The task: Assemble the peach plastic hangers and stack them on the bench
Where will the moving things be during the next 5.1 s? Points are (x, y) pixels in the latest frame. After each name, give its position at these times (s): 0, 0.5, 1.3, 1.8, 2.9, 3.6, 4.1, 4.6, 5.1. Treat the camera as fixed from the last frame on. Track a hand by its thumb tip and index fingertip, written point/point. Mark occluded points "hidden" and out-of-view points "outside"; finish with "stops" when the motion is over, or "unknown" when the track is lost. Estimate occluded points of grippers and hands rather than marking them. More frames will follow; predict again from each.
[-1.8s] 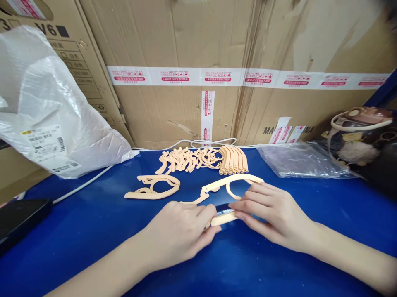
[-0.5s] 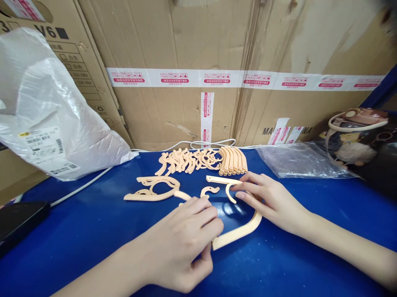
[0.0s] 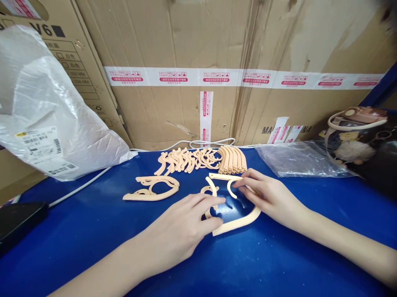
peach folding plastic hanger: (237, 206) (238, 204) (240, 207) (241, 206) (232, 222) (239, 240) (223, 252) (217, 243) (207, 212)
peach hanger end piece with notch: (204, 191) (204, 191) (204, 191) (204, 191) (204, 191) (204, 191) (216, 184) (249, 193) (238, 202)
left hand: (203, 220)/(222, 227) (201, 219)/(220, 225) (207, 222)/(228, 223) (215, 228)/(228, 225) (217, 242)/(232, 237) (206, 238)/(231, 246) (204, 226)/(213, 247) (214, 223)/(214, 223) (202, 199)/(206, 200)
right hand: (244, 188)/(235, 190) (243, 187)/(235, 188) (243, 186)/(237, 185) (242, 188)/(235, 186) (236, 210)/(230, 214) (214, 189)/(209, 183) (228, 177)/(229, 179) (241, 183)/(239, 191) (235, 206)/(226, 205)

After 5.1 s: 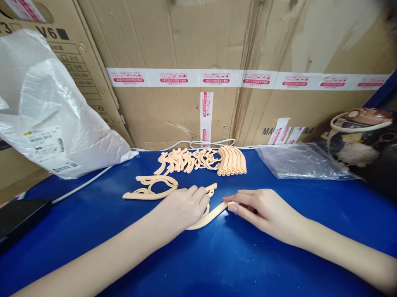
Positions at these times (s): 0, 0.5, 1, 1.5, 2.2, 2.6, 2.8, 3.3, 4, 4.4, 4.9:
peach folding plastic hanger: (203, 213) (210, 211) (210, 209) (212, 208) (213, 205) (213, 204) (214, 205) (216, 206) (216, 208) (217, 210) (203, 223)
peach hanger end piece with notch: (233, 204) (237, 194) (239, 187) (234, 192) (231, 195) (235, 198) (236, 200) (235, 203) (239, 208) (242, 213) (241, 234)
left hand: (199, 199)/(203, 201) (222, 224)/(223, 203) (217, 218)/(220, 207) (215, 218)/(211, 219) (214, 213)/(213, 217) (214, 212)/(216, 216) (215, 214)/(220, 218) (214, 216)/(220, 215) (214, 218)/(226, 209) (213, 218)/(224, 211) (196, 212)/(206, 214)
right hand: (231, 207)/(222, 206) (238, 196)/(231, 201) (239, 189)/(233, 193) (235, 195)/(230, 198) (233, 196)/(244, 212) (232, 201)/(237, 215) (230, 204)/(233, 215) (233, 207)/(238, 214) (234, 210)/(237, 214) (234, 213)/(240, 217) (246, 241)/(239, 244)

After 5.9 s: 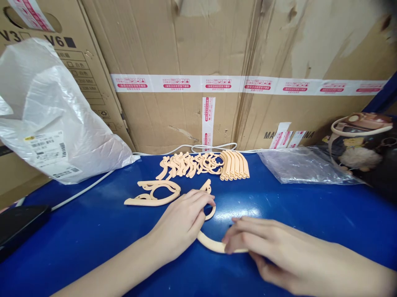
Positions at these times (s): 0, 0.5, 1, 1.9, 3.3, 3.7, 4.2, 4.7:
peach folding plastic hanger: (210, 227) (224, 229) (226, 228) (222, 213) (158, 191) stops
peach hanger end piece with notch: (232, 222) (233, 208) (224, 201) (210, 220) hidden hidden hidden hidden
left hand: (201, 208)/(217, 210) (202, 220)/(221, 218) (202, 228)/(229, 212) (220, 241)/(218, 204) (149, 201)/(161, 177) (149, 201)/(161, 177) (149, 202)/(161, 178) (144, 181)/(149, 164)
right hand: (262, 258)/(231, 260) (244, 212)/(226, 201) (239, 225)/(229, 217) (238, 207)/(245, 217) (237, 236)/(222, 206) stops

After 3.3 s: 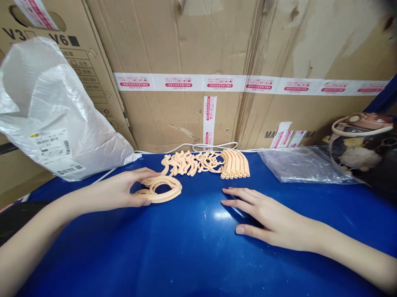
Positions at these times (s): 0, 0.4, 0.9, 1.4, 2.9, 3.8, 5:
left hand: (152, 198)/(163, 175) (151, 198)/(163, 175) (151, 199)/(163, 176) (147, 179)/(151, 162) (147, 200)/(155, 163) stops

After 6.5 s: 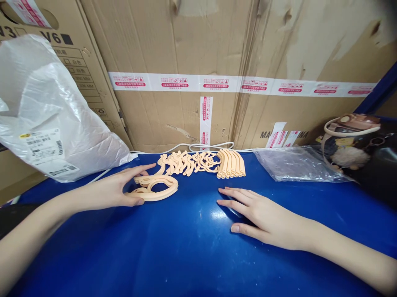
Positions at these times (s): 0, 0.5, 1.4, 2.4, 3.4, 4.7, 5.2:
pair of curved peach hanger arms: (240, 163) (240, 163) (243, 163) (221, 214) (223, 227) stops
small peach hanger hook: hidden hidden hidden hidden (213, 166) (221, 197) (225, 195)
left hand: (143, 198)/(155, 165) (210, 227)/(213, 190) (217, 232)/(221, 203) (207, 216)/(208, 216) (207, 228)/(204, 225) (205, 228)/(200, 226) (171, 156)/(160, 165)
right hand: (233, 231)/(217, 203) (246, 159)/(244, 159) (238, 161)/(239, 159) (232, 220)/(223, 218) (215, 169)/(215, 170) (228, 208)/(233, 208) (230, 206)/(237, 206)

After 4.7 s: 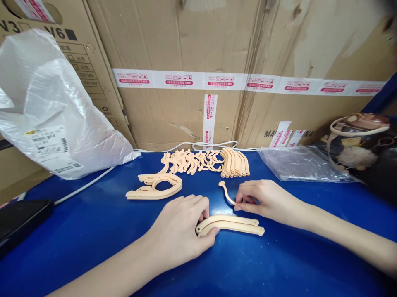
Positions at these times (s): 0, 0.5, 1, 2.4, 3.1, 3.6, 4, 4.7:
small peach hanger hook: (227, 196) (231, 195) (232, 196) (240, 202) (235, 201) (233, 201) (235, 201) (241, 193)
peach hanger end piece with notch: (165, 163) (166, 165) (167, 164) (217, 190) (210, 194) (210, 191) stops
left hand: (212, 228)/(207, 225) (176, 155)/(166, 164) (172, 158)/(168, 157) (227, 183)/(220, 179) (202, 200)/(205, 199) (194, 198)/(202, 194) (199, 205)/(208, 197) (205, 204)/(203, 208)
right hand: (235, 208)/(239, 208) (236, 206)/(244, 205) (238, 207)/(244, 207) (225, 180)/(222, 179) (219, 187)/(223, 190) (221, 184)/(223, 185) (235, 189)/(229, 186) (240, 195)/(240, 197)

